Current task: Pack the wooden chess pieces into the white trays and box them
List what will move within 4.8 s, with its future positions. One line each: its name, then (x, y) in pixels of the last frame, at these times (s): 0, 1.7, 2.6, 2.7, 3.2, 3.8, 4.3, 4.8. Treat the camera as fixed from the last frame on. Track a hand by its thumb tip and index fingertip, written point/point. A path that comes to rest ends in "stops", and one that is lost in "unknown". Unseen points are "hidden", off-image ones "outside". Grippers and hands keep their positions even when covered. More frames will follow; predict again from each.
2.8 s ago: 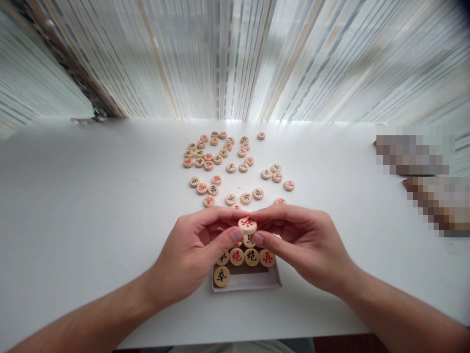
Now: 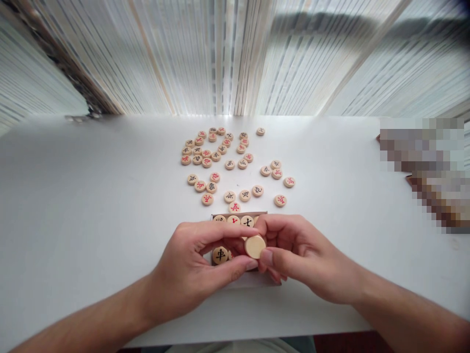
round wooden chess piece with red 兵: (255, 246) hidden (237, 280) (237, 279) (235, 277) stops
left hand: (253, 261)/(270, 235) (227, 223)/(234, 225) (225, 213)/(232, 214) (225, 213)/(232, 215) (225, 213)/(232, 215) (217, 206)/(223, 207) (211, 194)/(212, 196) (215, 199)/(217, 199)

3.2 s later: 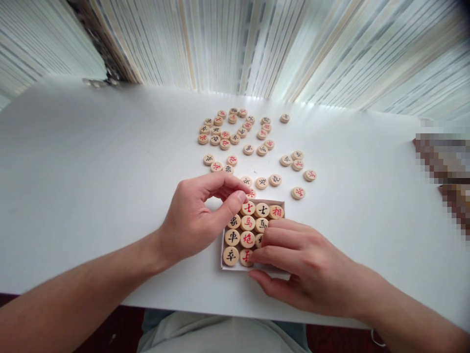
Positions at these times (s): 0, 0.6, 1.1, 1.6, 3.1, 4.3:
round wooden chess piece with red 兵: (297, 193) (297, 193) (297, 193) (297, 193) (344, 148) (271, 222)
left hand: (244, 194)/(252, 197) (237, 185)/(243, 187) (231, 173)/(231, 176) (235, 178)/(235, 180) (234, 181)/(236, 184) (269, 222)/(280, 223)
right hand: (254, 267)/(252, 270) (272, 259)/(267, 267) (339, 155)/(323, 164) (313, 178)/(301, 175) (341, 147)/(348, 140) (276, 229)/(273, 214)

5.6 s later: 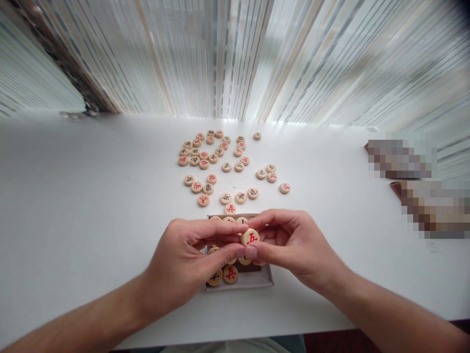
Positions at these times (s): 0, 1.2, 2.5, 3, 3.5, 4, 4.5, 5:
left hand: (248, 250)/(257, 231) (241, 253)/(265, 239) (247, 249)/(256, 239) (240, 245)/(249, 235) (242, 242)/(251, 224) (244, 243)/(250, 224) (246, 244)/(251, 223) (244, 240)/(255, 224)
right hand: (247, 269)/(244, 231) (243, 278)/(252, 249) (250, 285)/(245, 250) (245, 261)/(243, 239) (251, 246)/(246, 221) (250, 255)/(243, 221) (249, 263)/(249, 227) (248, 260)/(249, 237)

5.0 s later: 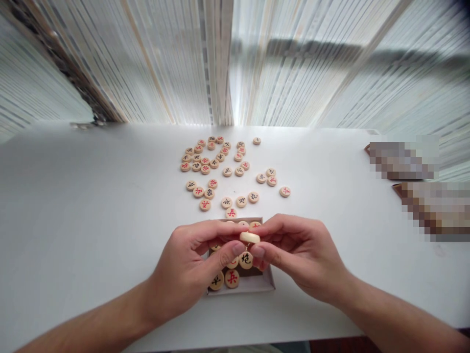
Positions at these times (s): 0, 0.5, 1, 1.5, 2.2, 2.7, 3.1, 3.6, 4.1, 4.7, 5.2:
round wooden chess piece with red 兵: (250, 238) (248, 244) (255, 257) (252, 254) (254, 260) (254, 259) (249, 250) (246, 251) (248, 249) (252, 248) (253, 251)
left hand: (244, 245)/(255, 229) (248, 258)/(258, 232) (247, 265)/(264, 250) (253, 264)/(267, 242) (253, 268)/(269, 246) (252, 268)/(264, 249) (249, 262)/(263, 241) (247, 256)/(254, 252) (245, 250)/(244, 269) (247, 252)/(247, 269) (243, 246)/(247, 261)
right hand: (248, 264)/(249, 241) (248, 264)/(251, 255) (246, 288)/(257, 259) (255, 250)/(254, 257) (250, 283)/(258, 258) (257, 307)/(257, 259) (255, 299)/(255, 256) (251, 265)/(246, 253) (251, 262)/(244, 238) (252, 256)/(245, 242) (250, 261)/(249, 251)

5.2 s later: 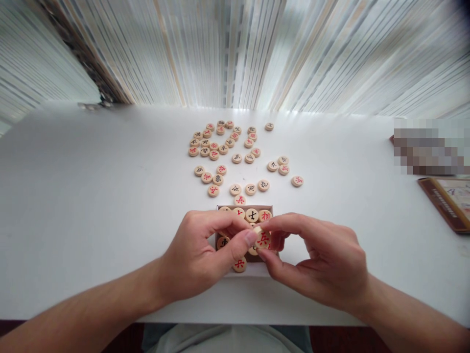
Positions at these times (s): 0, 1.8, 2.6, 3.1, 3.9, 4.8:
round wooden chess piece with red 兵: (261, 237) (240, 264) stops
left hand: (254, 231)/(257, 246) (223, 196)/(224, 230) (204, 175)/(205, 202) (213, 184)/(213, 207) stops
right hand: (260, 246)/(260, 236) (268, 216)/(267, 218) (326, 153)/(318, 162) (314, 159)/(308, 167) (311, 160)/(305, 169) (308, 163)/(303, 170)

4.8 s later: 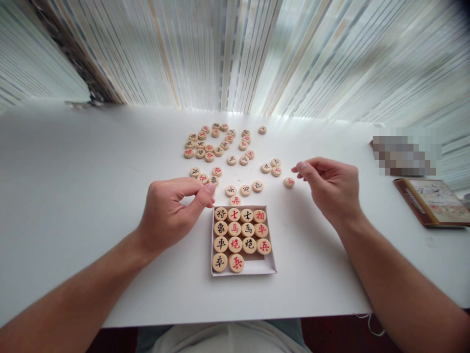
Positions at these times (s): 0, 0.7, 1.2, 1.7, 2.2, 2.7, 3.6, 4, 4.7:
round wooden chess piece with black character: (266, 168) (266, 168) (266, 168) (266, 168) (266, 168) (272, 182) (272, 182) (279, 182) (254, 236)
left hand: (212, 187)/(212, 210) (215, 189)/(216, 200) (216, 189)/(218, 196) (217, 191)/(219, 197) (216, 191)/(217, 197) (218, 193)/(218, 198) (220, 196)/(221, 202) (220, 198)/(221, 205) (250, 236)/(251, 246)
right hand: (298, 166)/(294, 172) (296, 167)/(293, 174) (289, 170)/(286, 173) (277, 185)/(262, 179) (292, 172)/(280, 164) (278, 182)/(270, 179) (279, 182)/(271, 168) (275, 187)/(276, 182) (254, 252)/(244, 224)

